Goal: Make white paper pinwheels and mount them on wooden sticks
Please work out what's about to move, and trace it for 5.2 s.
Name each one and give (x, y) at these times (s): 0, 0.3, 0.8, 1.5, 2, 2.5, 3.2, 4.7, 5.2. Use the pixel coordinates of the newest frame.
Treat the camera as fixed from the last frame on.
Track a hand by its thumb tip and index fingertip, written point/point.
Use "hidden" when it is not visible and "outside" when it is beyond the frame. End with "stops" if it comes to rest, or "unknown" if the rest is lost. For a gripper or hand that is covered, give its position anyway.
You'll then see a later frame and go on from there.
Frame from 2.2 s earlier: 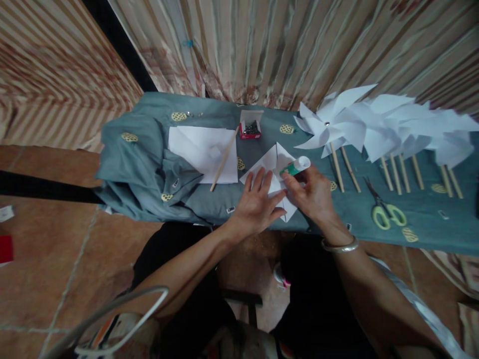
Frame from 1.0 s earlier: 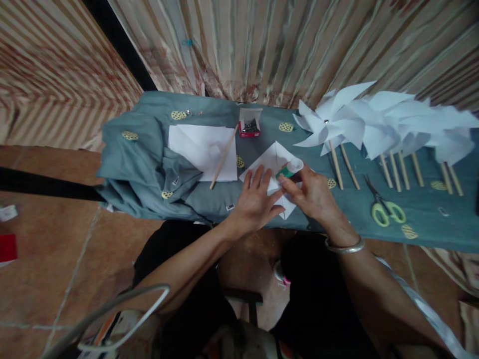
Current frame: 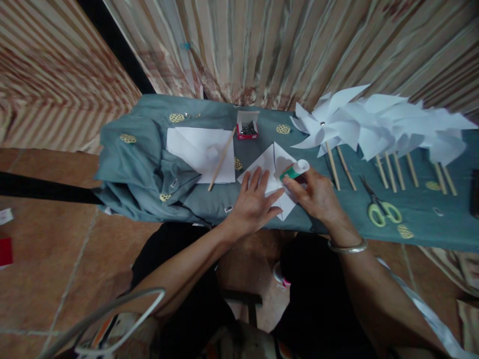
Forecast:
green and white glue stick: (292, 172) (291, 171) (287, 168) (313, 161) (312, 166) (318, 174) (290, 185) (207, 152) (211, 151)
white glue stick cap: (213, 153) (213, 153) (213, 153) (213, 153) (213, 153) (209, 153) (257, 181) (190, 166) hidden
left hand: (278, 211)/(283, 191) (279, 211)/(283, 192) (277, 211)/(283, 192) (279, 213)/(283, 191) (274, 204)/(274, 178) (208, 160)/(210, 147) (259, 193)/(256, 177) (203, 167)/(200, 159) (230, 187)/(229, 163)
right hand: (284, 179)/(288, 177) (283, 178)/(287, 175) (279, 174)/(283, 170) (310, 160)/(303, 164) (320, 166)/(317, 166) (316, 176)/(314, 173) (294, 190)/(290, 178) (295, 197)/(287, 185) (295, 213)/(284, 198)

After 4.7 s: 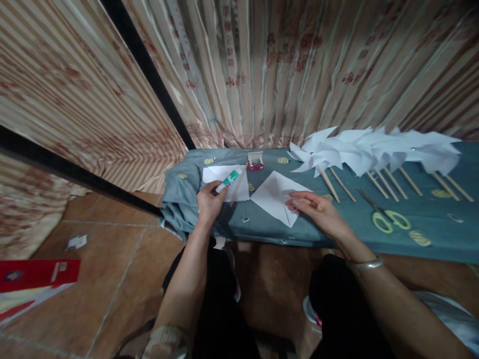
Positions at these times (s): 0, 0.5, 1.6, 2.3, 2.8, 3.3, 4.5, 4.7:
left hand: (228, 188)/(226, 184) (247, 202)/(245, 185) (281, 216)/(282, 215) (281, 218)/(285, 215) (279, 215)/(284, 214) (279, 215)/(284, 215) (282, 219)/(283, 217) (281, 219)/(282, 216)
right hand: (292, 203)/(288, 197) (300, 220)/(289, 208) (291, 215)/(289, 208) (287, 209)/(288, 212) (286, 208)/(288, 211) (290, 208)/(282, 202) (306, 200)/(297, 186) (306, 197)/(304, 184)

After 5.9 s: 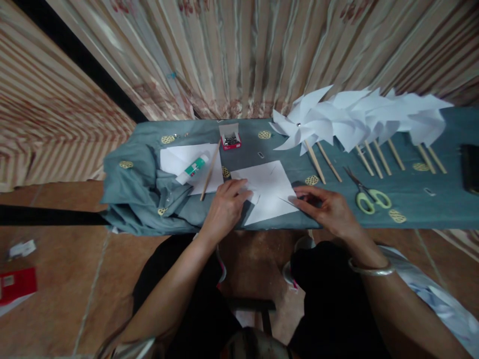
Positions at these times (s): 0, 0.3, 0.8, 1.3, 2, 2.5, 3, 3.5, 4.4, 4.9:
left hand: (241, 199)/(253, 194) (270, 223)/(271, 212) (264, 220)/(265, 218) (261, 225)/(262, 224) (262, 225)/(270, 216) (262, 224)/(269, 217) (263, 223)/(269, 217) (263, 223)/(269, 216) (262, 223)/(265, 219) (261, 224)/(265, 219)
right hand: (293, 200)/(293, 192) (298, 203)/(294, 198) (301, 211)/(286, 200) (281, 214)/(278, 214) (271, 202)/(270, 204) (269, 201)/(269, 205) (271, 201)/(269, 205) (270, 202)/(263, 199) (270, 209)/(255, 201) (283, 184)/(284, 169)

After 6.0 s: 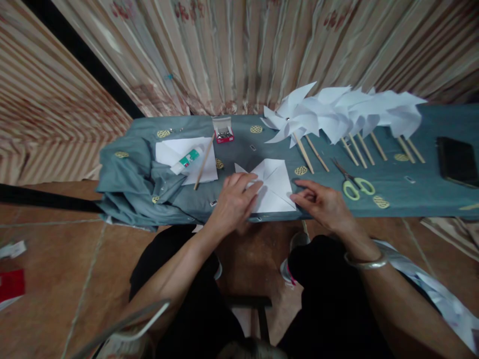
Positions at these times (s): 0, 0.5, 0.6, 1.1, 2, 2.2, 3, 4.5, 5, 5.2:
left hand: (258, 197)/(264, 187) (265, 211)/(265, 211) (261, 209)/(263, 208) (258, 212)/(259, 212) (261, 210)/(265, 205) (261, 209)/(265, 204) (260, 208)/(265, 205) (261, 208)/(263, 207) stops
right hand: (291, 195)/(292, 186) (297, 197)/(286, 194) (295, 200)/(285, 196) (276, 206)/(275, 205) (270, 194)/(271, 195) (270, 194)/(270, 194) (271, 193)/(269, 196) (269, 197)/(259, 191) stops

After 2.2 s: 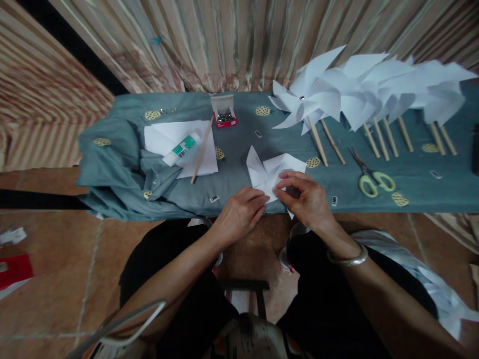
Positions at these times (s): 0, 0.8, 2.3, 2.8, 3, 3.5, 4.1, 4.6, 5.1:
left hand: (266, 207)/(270, 201) (265, 206)/(271, 201) (266, 206)/(268, 204) (264, 206)/(267, 202) (263, 206)/(267, 204) (264, 206)/(267, 203) (263, 206)/(267, 203) (257, 202)/(265, 194) (251, 185)/(261, 178)
right hand: (276, 189)/(276, 189) (277, 189)/(275, 191) (276, 193)/(264, 186) (272, 192)/(262, 186) (273, 193)/(263, 186) (283, 189)/(267, 184) (292, 186)/(278, 173) (302, 169)/(302, 155) (297, 189)/(296, 178)

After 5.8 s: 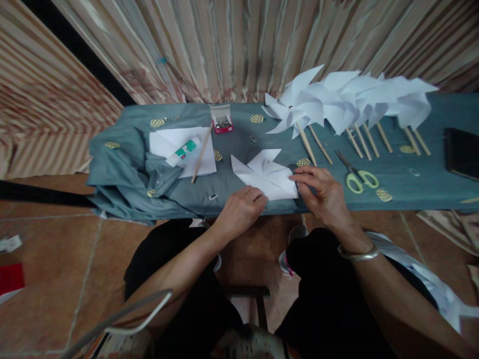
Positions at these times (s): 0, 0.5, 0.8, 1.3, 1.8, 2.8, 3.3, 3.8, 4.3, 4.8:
left hand: (264, 204)/(263, 204) (262, 203)/(261, 205) (260, 204)/(259, 206) (260, 206)/(270, 197) stops
right hand: (300, 184)/(287, 181) (293, 195)/(286, 185) (285, 199)/(281, 198) (273, 189)/(271, 188) (268, 187)/(268, 186) (273, 186)/(267, 184) (272, 186)/(264, 183) (271, 186)/(262, 182) (269, 188)/(259, 180) (265, 187)/(255, 176)

